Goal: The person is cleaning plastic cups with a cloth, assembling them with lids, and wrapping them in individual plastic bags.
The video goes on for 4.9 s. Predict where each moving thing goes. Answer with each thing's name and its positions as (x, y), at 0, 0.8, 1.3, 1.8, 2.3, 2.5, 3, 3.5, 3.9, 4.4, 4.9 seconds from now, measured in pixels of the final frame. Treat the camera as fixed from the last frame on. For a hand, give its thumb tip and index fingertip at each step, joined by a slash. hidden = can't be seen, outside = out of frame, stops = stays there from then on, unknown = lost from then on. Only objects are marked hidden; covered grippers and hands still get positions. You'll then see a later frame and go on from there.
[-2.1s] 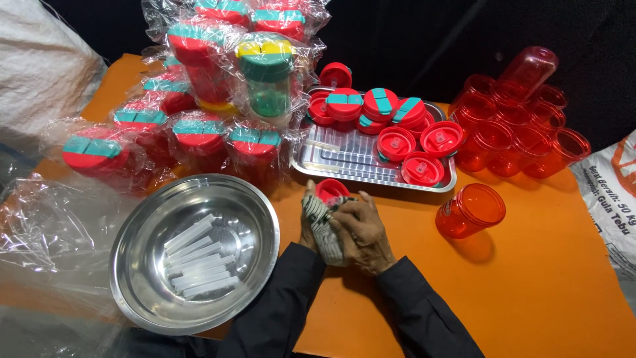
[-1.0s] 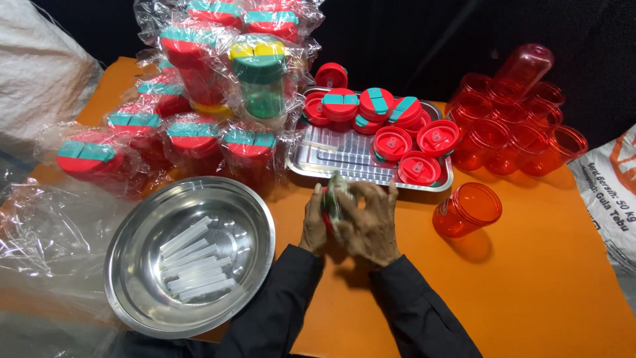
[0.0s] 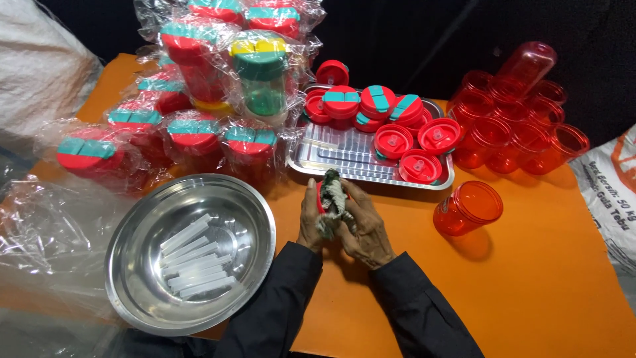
red lid with teal flaps: (320, 200) (332, 211) (325, 199) (321, 200) (330, 212) (326, 219) (314, 228) stops
green and white leaf-print cloth: (332, 202) (340, 187) (363, 197) (357, 204) (372, 208) stops
translucent white plastic straw: hidden hidden hidden hidden hidden hidden hidden hidden hidden (225, 221) (334, 225)
left hand: (324, 191)/(314, 175) (328, 187)/(332, 175) (302, 177)/(320, 184) (303, 178)/(318, 190) (322, 206)/(327, 195) (319, 207)/(310, 192) (278, 233)/(278, 231) (217, 257)/(217, 245) (210, 249)/(213, 241) (240, 214)/(236, 203) (343, 224)/(337, 217)
right hand: (335, 218)/(334, 206) (355, 201)/(348, 195) (378, 188)/(379, 189) (365, 199)/(369, 179) (327, 236)/(341, 186) (325, 241)/(334, 192) (324, 242)/(328, 198) (337, 233)/(330, 202) (348, 213)/(349, 206) (352, 219)/(351, 189) (332, 233)/(328, 224)

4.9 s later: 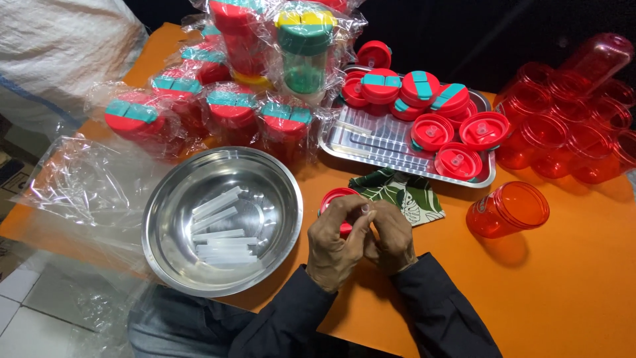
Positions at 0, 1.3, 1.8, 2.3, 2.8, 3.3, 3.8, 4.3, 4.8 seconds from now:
red lid with teal flaps: (339, 204) (352, 207) stops
translucent white plastic straw: (364, 210) (369, 194) (364, 195) (357, 196) stops
left hand: (374, 210)/(368, 202) (354, 210)/(354, 202) (354, 211)/(354, 202) (353, 208)/(356, 206) (351, 207)/(359, 199) (354, 207)/(356, 204) (352, 210)/(357, 204) stops
right hand: (360, 218)/(356, 209) (353, 200)/(355, 185) (351, 201)/(349, 189) (352, 200)/(351, 197) (347, 203)/(354, 203) (354, 204)/(352, 202) (349, 203)/(355, 204) stops

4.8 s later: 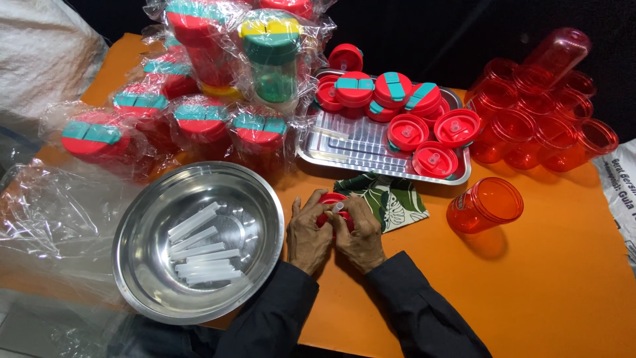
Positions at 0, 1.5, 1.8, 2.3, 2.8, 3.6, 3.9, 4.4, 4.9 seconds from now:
red lid with teal flaps: (335, 211) (334, 214) (337, 215) (337, 207) (337, 193) (337, 191) (335, 192) (336, 190) (334, 186)
green and white leaf-print cloth: (389, 201) (389, 201) (381, 197) (365, 189) (384, 188) (389, 161) (369, 165) (362, 173) (360, 173)
translucent white plastic straw: (337, 207) (334, 209) (337, 209) (335, 187) (346, 168) (361, 178) (349, 181) (354, 182) (360, 183)
left hand: (331, 216)/(339, 208) (353, 222)/(325, 192) (352, 239)/(327, 190) (361, 227)/(323, 183) (352, 201)/(317, 169) (356, 203)/(328, 172) (337, 186)/(332, 175) (344, 190)/(327, 168) (357, 201)/(324, 164)
right hand: (327, 210)/(335, 210) (373, 195)/(361, 184) (357, 204)/(376, 185) (363, 207)/(361, 198) (395, 185)/(404, 177) (394, 185)/(392, 173) (379, 192)/(374, 175) (374, 203)/(367, 184) (372, 200)/(360, 180)

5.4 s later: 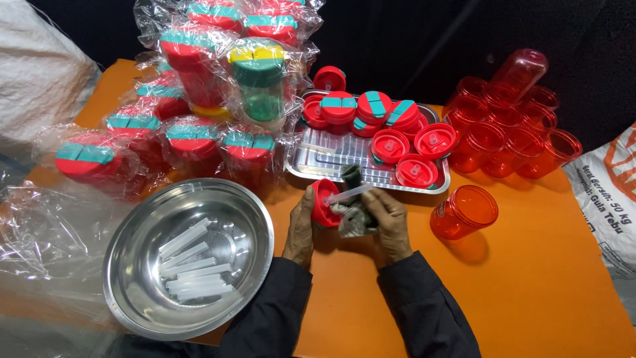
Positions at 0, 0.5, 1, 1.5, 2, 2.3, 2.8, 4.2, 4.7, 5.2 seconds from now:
green and white leaf-print cloth: (355, 206) (359, 210) (355, 204) (340, 188) (346, 184) (356, 172) (373, 183) (370, 191) (366, 192) (356, 178)
translucent white plastic straw: (350, 193) (353, 191) (351, 186) (346, 188) (342, 190) (340, 191) (362, 190) (352, 188) (345, 178) (347, 193)
left hand: (309, 187)/(329, 189) (316, 192)/(324, 190) (329, 199)/(317, 190) (341, 205)/(321, 190) (344, 210)/(317, 188) (324, 198)/(319, 196) (331, 200)/(331, 199) (317, 189)/(329, 195) (317, 194)/(316, 194) (330, 197)/(324, 191)
right hand: (364, 194)/(360, 187) (367, 198)/(362, 192) (364, 191)/(361, 184) (350, 208)/(339, 193) (359, 208)/(344, 192) (364, 202)/(354, 189) (385, 187)/(386, 171) (388, 187)/(384, 175) (377, 188)/(381, 177) (356, 202)/(354, 184)

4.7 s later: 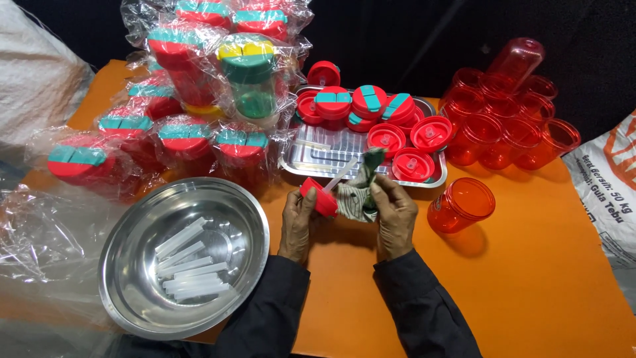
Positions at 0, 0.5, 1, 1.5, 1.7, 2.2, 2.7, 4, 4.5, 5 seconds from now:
red lid with teal flaps: (319, 198) (327, 202) (313, 198) (313, 199) (312, 199) (312, 201) (308, 210) (329, 194) (324, 198) (324, 196)
green and white leaf-print cloth: (359, 190) (349, 175) (367, 217) (370, 275) stops
translucent red plastic cup: (460, 206) (460, 206) (460, 206) (460, 206) (460, 206) (457, 209) (398, 231) (332, 222) (326, 222) (323, 222)
translucent white plastic straw: (340, 175) (342, 190) (334, 177) (334, 178) (332, 179) (334, 183) (338, 189) hidden hidden hidden
left hand: (312, 192)/(311, 192) (324, 195)/(319, 189) (301, 192)/(302, 190) (303, 192)/(303, 190) (301, 193)/(303, 190) (298, 196)/(301, 191) (314, 219)/(294, 194) (350, 208)/(323, 169) (349, 216)/(302, 172) (349, 221)/(302, 183)
right hand: (371, 185)/(376, 174) (350, 199)/(348, 182) (381, 203)/(376, 196) (414, 246)/(429, 241) (437, 235)/(500, 227) (438, 213)/(493, 192) (379, 247)/(429, 213) (332, 201)/(342, 180) (327, 225)/(348, 183) (354, 201)/(349, 184)

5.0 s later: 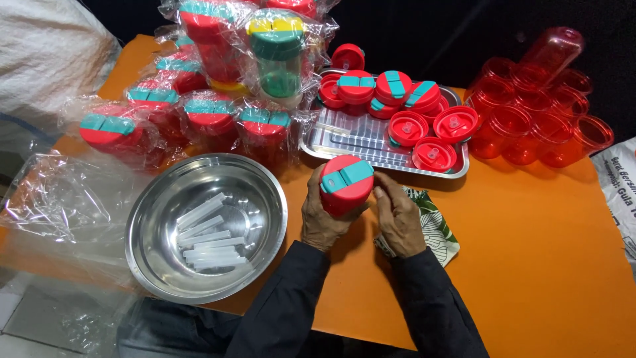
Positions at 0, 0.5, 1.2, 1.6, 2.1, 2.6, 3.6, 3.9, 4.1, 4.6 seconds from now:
right hand: (377, 186)/(372, 169) (332, 213)/(332, 152) (333, 204)/(353, 163) (343, 210)/(330, 160) (343, 215)/(324, 150) (348, 197)/(355, 167) (351, 221)/(323, 150) (349, 214)/(330, 162) (333, 210)/(345, 163) (363, 216)/(331, 150)

